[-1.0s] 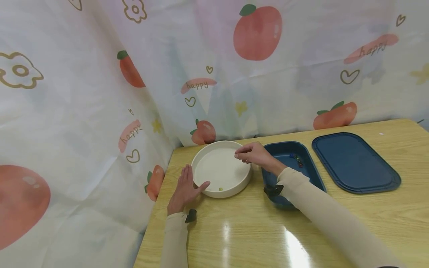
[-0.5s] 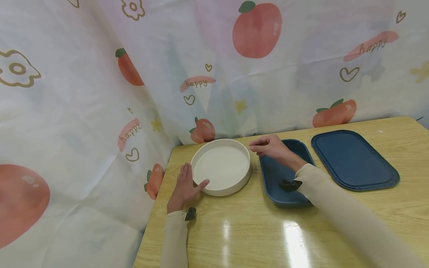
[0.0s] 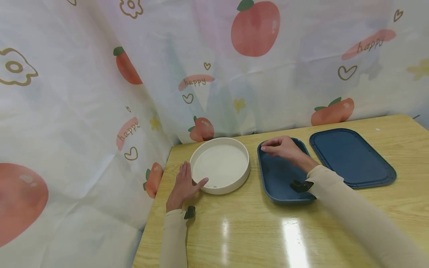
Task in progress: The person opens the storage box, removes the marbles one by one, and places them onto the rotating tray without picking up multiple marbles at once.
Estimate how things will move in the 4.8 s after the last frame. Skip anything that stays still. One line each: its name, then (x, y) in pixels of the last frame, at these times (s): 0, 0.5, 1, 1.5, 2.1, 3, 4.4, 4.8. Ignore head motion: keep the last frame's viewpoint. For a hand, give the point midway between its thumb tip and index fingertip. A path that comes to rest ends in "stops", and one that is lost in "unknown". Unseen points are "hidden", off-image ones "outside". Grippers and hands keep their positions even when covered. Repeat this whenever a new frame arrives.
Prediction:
gray-green glass marble: hidden hidden hidden hidden hidden (267, 164) (244, 144) (233, 146)
right hand: (268, 147) (272, 155) (274, 163) (274, 167) (273, 169) (273, 165) (252, 145) (242, 147)

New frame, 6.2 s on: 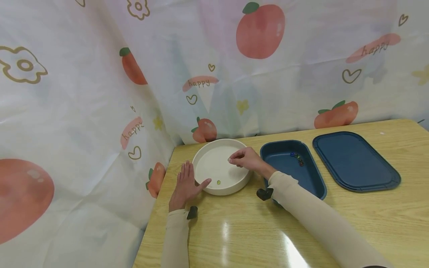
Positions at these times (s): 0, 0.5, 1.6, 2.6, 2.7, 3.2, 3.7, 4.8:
gray-green glass marble: (229, 160) (228, 162) (222, 183) stops
right hand: (237, 160) (236, 162) (238, 159) (281, 143) (284, 144) (290, 152) (294, 159) (298, 160)

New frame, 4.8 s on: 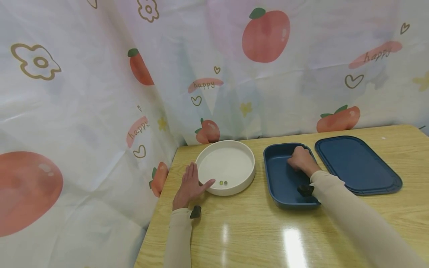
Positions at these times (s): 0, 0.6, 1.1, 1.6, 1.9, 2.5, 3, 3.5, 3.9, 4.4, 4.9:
blue glass marble: hidden hidden (274, 161) (269, 157) (263, 154) (251, 153) (242, 157) (237, 160) (236, 162) stops
right hand: (300, 162) (294, 166) (281, 160) (275, 155) (270, 153) (258, 154) (249, 157) (245, 161) (243, 162) stops

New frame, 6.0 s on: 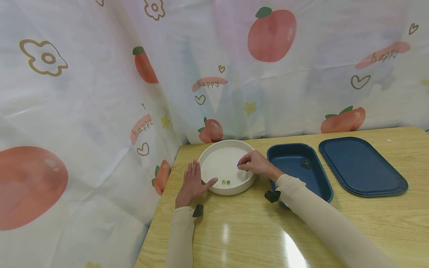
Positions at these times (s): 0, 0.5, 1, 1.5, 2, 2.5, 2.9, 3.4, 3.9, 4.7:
blue glass marble: (238, 165) (232, 185) stops
right hand: (246, 166) (246, 165) (249, 161) (277, 147) (294, 151) (299, 154) (303, 159) (309, 163) (309, 161) (297, 165)

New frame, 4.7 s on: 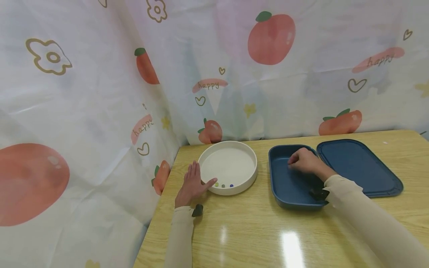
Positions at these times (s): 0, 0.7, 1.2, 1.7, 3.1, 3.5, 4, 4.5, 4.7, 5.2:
dark green glass marble: (289, 164) (283, 159) (279, 158) (276, 157) (241, 162) (239, 165) (240, 167) (239, 169) (222, 186) (222, 186)
right hand: (295, 166) (289, 159) (287, 157) (284, 155) (249, 162) (247, 165) (247, 167) (247, 168) (247, 168) (252, 161)

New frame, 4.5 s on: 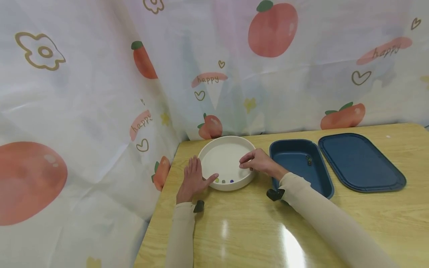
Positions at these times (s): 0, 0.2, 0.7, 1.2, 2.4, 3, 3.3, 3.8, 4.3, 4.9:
dark green glass marble: (240, 165) (222, 182) stops
right hand: (248, 164) (248, 164) (253, 157) (277, 143) (309, 154) (308, 154) (308, 156) (295, 158) (292, 158) (288, 154)

